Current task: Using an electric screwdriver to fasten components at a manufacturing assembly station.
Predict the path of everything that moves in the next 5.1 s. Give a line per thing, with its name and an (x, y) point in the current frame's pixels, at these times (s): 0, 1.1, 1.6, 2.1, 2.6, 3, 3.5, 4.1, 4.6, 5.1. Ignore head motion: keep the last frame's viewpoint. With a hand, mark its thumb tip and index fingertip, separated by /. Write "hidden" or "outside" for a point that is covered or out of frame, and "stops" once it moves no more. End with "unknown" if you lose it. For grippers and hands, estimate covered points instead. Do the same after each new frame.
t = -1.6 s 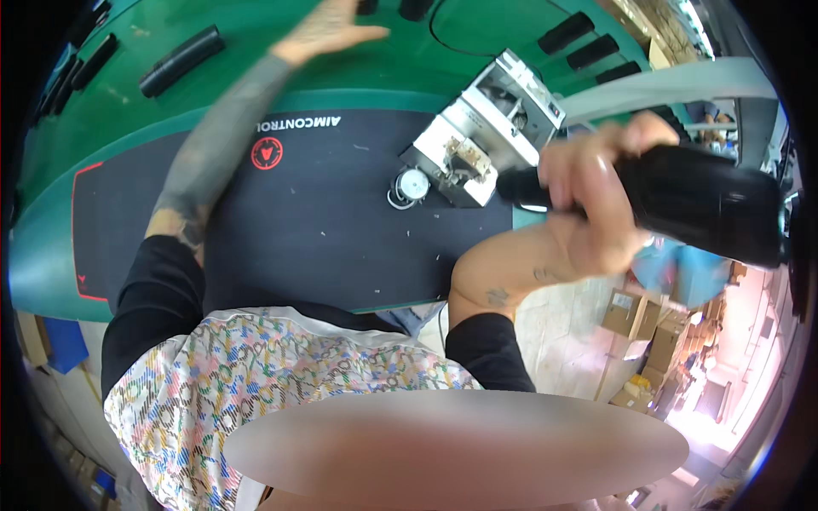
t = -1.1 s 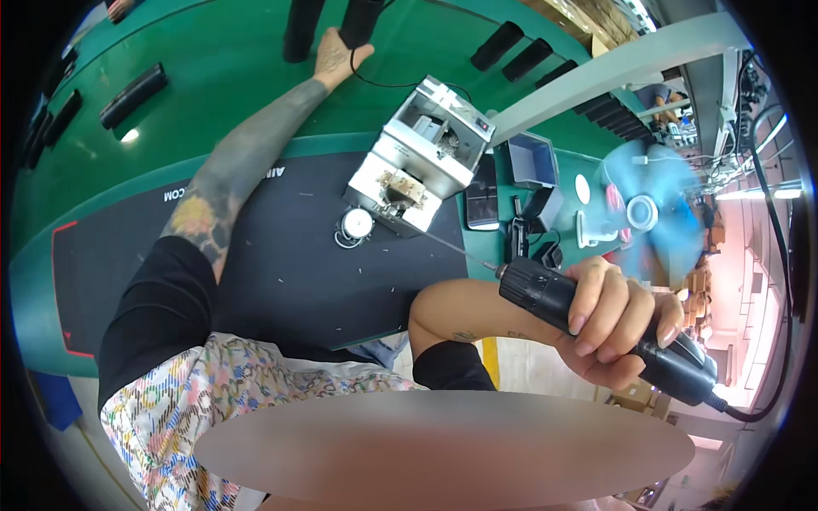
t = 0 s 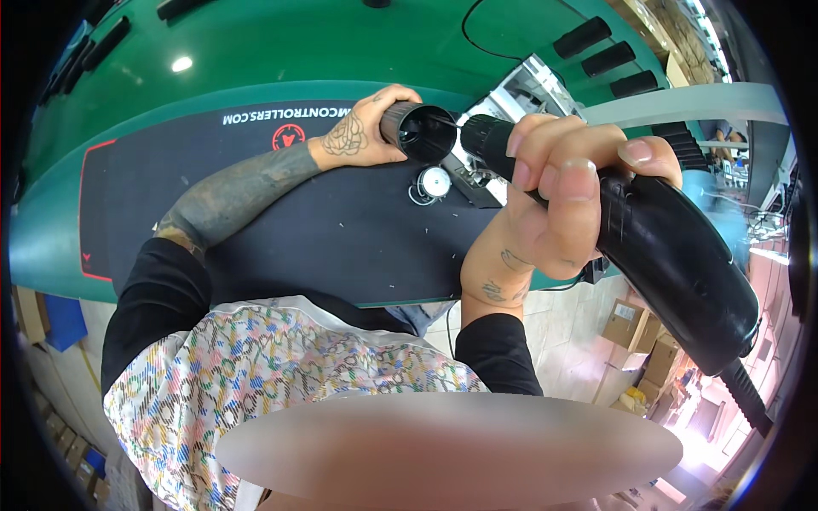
black electric screwdriver: (626, 224) (680, 265) (659, 287) (639, 187) (635, 219) (668, 197) (648, 278) (628, 201) (664, 204) (637, 286)
black plastic tube housing: (414, 128) (423, 108) (417, 126) (422, 117) (414, 111) (414, 122) stops
left hand: (415, 150)/(422, 103) (416, 132)/(416, 85) (408, 144)/(417, 97) (410, 143)/(421, 96) (406, 132)/(410, 82) (408, 137)/(419, 92) (413, 145)/(414, 95) (410, 139)/(414, 89) (408, 130)/(417, 90) (413, 136)/(413, 96)
right hand: (576, 166)/(626, 156) (662, 220)/(706, 199) (701, 333)/(724, 291) (572, 119)/(631, 104) (642, 208)/(674, 186) (621, 156)/(657, 130) (670, 318)/(707, 276) (604, 189)/(664, 166) (625, 160)/(656, 135) (643, 322)/(713, 296)

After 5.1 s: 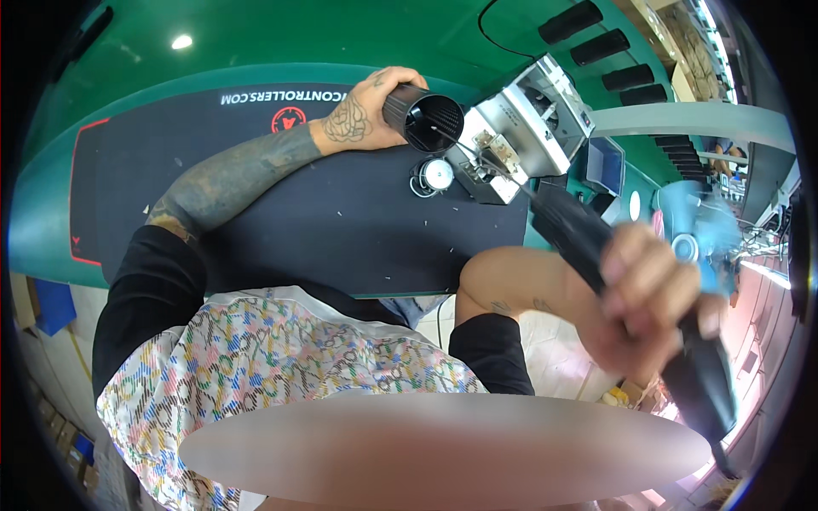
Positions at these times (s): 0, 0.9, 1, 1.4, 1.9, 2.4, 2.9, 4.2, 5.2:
black electric screwdriver: (645, 300) (679, 280) (678, 247) (678, 264) (647, 294) (636, 222) (650, 281) (638, 182) (674, 282)
black plastic tube housing: (422, 118) (224, 30) (142, 62) stops
black plastic tube housing: outside outside outside outside (434, 134) (432, 126) (431, 103) (431, 104) (425, 106)
left hand: (418, 126)/(420, 85) (223, 44)/(223, 11) (258, 21)/outside outside (427, 150)/(438, 103) (420, 148)/(436, 97) (415, 127)/(421, 80) (419, 132)/(434, 89) (418, 130)/(423, 78)
right hand: (649, 336)/(716, 316) (696, 283)/(727, 262) (668, 219)/(699, 194) (693, 284)/(724, 234) (667, 350)/(712, 324) (592, 161)/(633, 153) (658, 291)/(693, 275) (592, 115)/(644, 113) (682, 273)/(716, 247)

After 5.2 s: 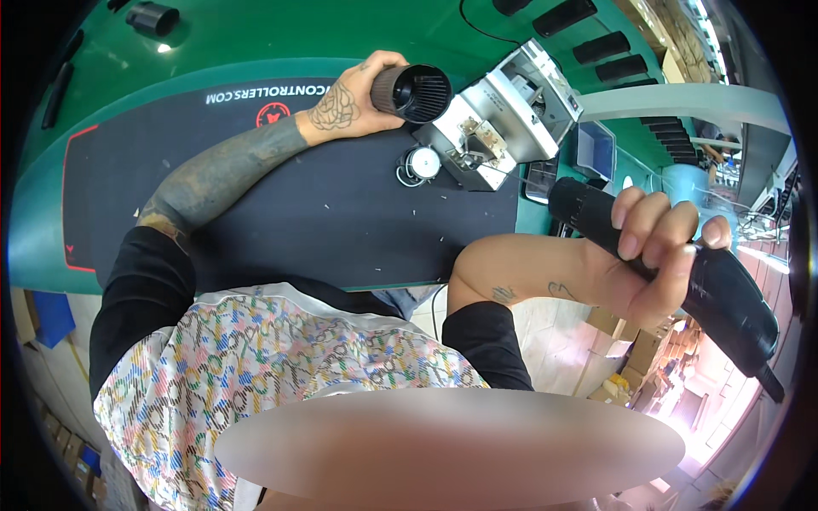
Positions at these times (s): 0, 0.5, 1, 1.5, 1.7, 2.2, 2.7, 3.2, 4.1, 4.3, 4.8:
black electric screwdriver: (671, 262) (656, 287) (631, 171) (642, 262) (661, 272) (652, 296) (624, 166) (635, 177) (608, 153) (618, 147) (671, 181)
black plastic tube housing: (409, 93) (410, 104) (416, 101) (409, 90) (409, 93) (404, 96) (408, 92) (412, 96) (410, 81) (412, 86) outside
left hand: (404, 118)/(408, 66) (400, 124)/(415, 76) (399, 123)/(413, 74) (395, 106)/(404, 58) (398, 104)/(408, 55) (402, 115)/(408, 71) (397, 116)/(408, 67) (397, 120)/(409, 70) (401, 114)/(408, 63) (386, 101)/(398, 54) (328, 32)/outside
right hand: (680, 253)/(715, 224) (703, 340)/(724, 300) (567, 102)/(628, 88) (669, 297)/(704, 273) (689, 290)/(721, 265) (698, 349)/(727, 311) (565, 100)/(624, 85) (548, 113)/(622, 85) (506, 92)/(581, 79) (571, 102)/(627, 87) (619, 149)/(660, 124)

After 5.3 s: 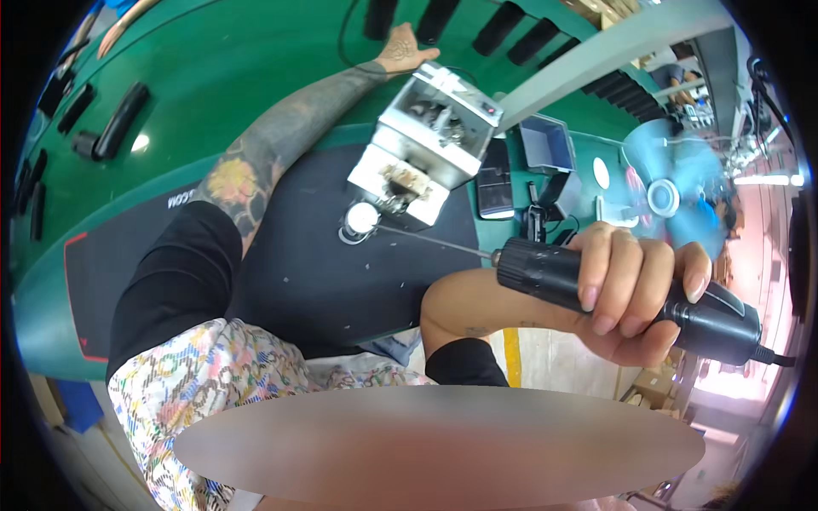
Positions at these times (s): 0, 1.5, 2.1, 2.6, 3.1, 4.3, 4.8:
black electric screwdriver: (629, 296) (464, 265) (433, 217) (541, 179) (557, 330) (553, 184) (491, 288)
black plastic tube housing: (437, 18) (275, 217) (267, 229) (269, 204) (266, 212) (261, 210) (250, 217)
left hand: (436, 49)/(405, 22) (336, 208)/(330, 158) (337, 207)/(332, 160) (326, 189)/(317, 141) (324, 199)/(322, 148) (320, 186)/(310, 141) (328, 191)/(310, 144)
right hand: (670, 346)/(704, 287) (401, 236)/(431, 198) (365, 177)/(386, 122) (462, 155)/(503, 101) (623, 373)/(643, 336) (470, 154)/(509, 106) (479, 279)/(529, 230)

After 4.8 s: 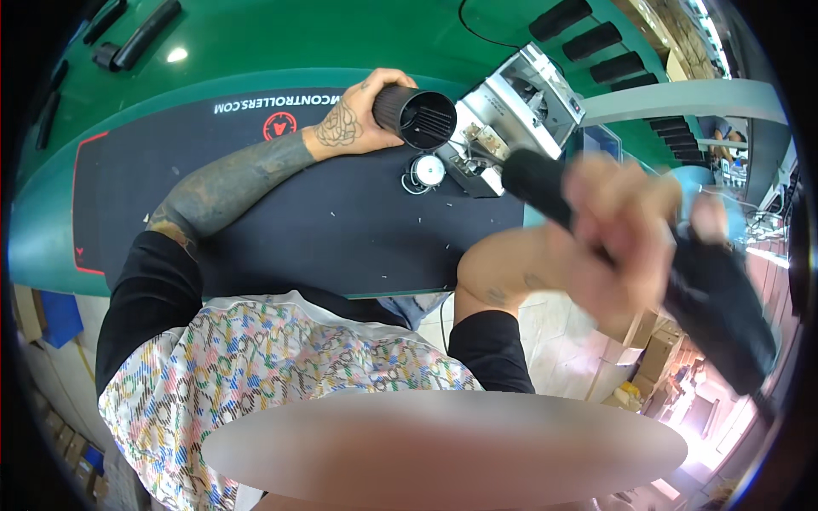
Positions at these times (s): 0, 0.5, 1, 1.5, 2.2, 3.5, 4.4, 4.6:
black electric screwdriver: (645, 249) (612, 151) (671, 257) (653, 317) (610, 185) (677, 302) (662, 329) (636, 290)
black plastic tube housing: (414, 115) (403, 108) (412, 117) (383, 115) (382, 112) (150, 35) stops
black plastic tube housing: (560, 18) (560, 18) (560, 18) (560, 18) (560, 18) (560, 18) (429, 114) (410, 136)
left hand: (411, 134)/(410, 83) (407, 129)/(405, 79) (408, 123)/(415, 76) (410, 138)/(413, 90) (411, 136)/(412, 86) (532, 38)/outside (409, 133)/(414, 83) (409, 151)/(422, 101)
right hand: (635, 241)/(684, 215) (536, 101)/(584, 70) (670, 237)/(704, 209) (695, 373)/(724, 336) (525, 129)/(587, 94) (701, 346)/(728, 315) (694, 376)/(710, 353) (662, 348)/(696, 316)

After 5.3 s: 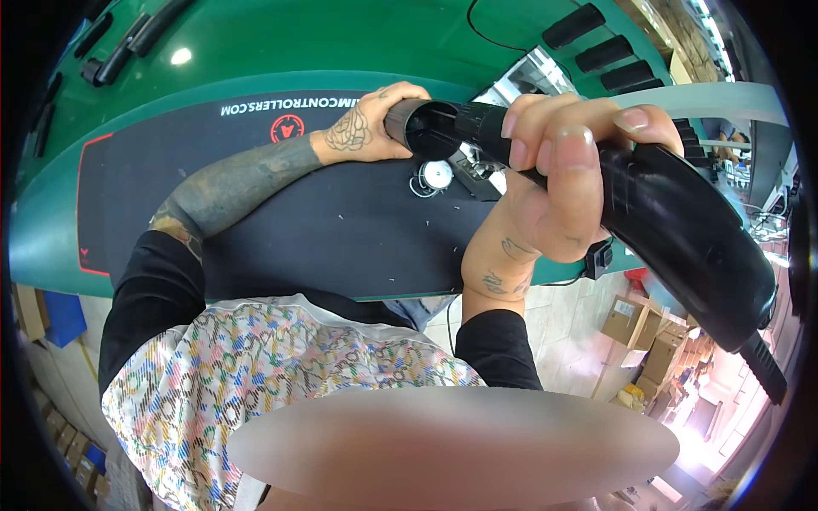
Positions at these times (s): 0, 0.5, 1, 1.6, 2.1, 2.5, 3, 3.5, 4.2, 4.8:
black electric screwdriver: (626, 198) (627, 208) (651, 265) (669, 271) (645, 183) (643, 189) (638, 176) (661, 307) (648, 317) (624, 160)
black plastic tube housing: (423, 126) (426, 133) (417, 100) (420, 117) (428, 115) (426, 110) (429, 109) (430, 93) (419, 115) (419, 106)
left hand: (413, 150)/(430, 99) (421, 154)/(436, 107) (408, 128)/(413, 79) (406, 140)/(422, 91) (411, 141)/(427, 91) (414, 137)/(428, 87) (415, 138)/(430, 87) (412, 121)/(419, 71) (415, 134)/(419, 84) (412, 130)/(416, 78)
right hand: (576, 136)/(618, 127) (569, 145)/(642, 119) (678, 285)/(718, 276) (708, 309)/(734, 266) (587, 122)/(651, 104) (587, 128)/(654, 111) (564, 104)/(623, 91) (698, 343)/(733, 320) (681, 368)/(710, 338) (561, 96)/(623, 88)

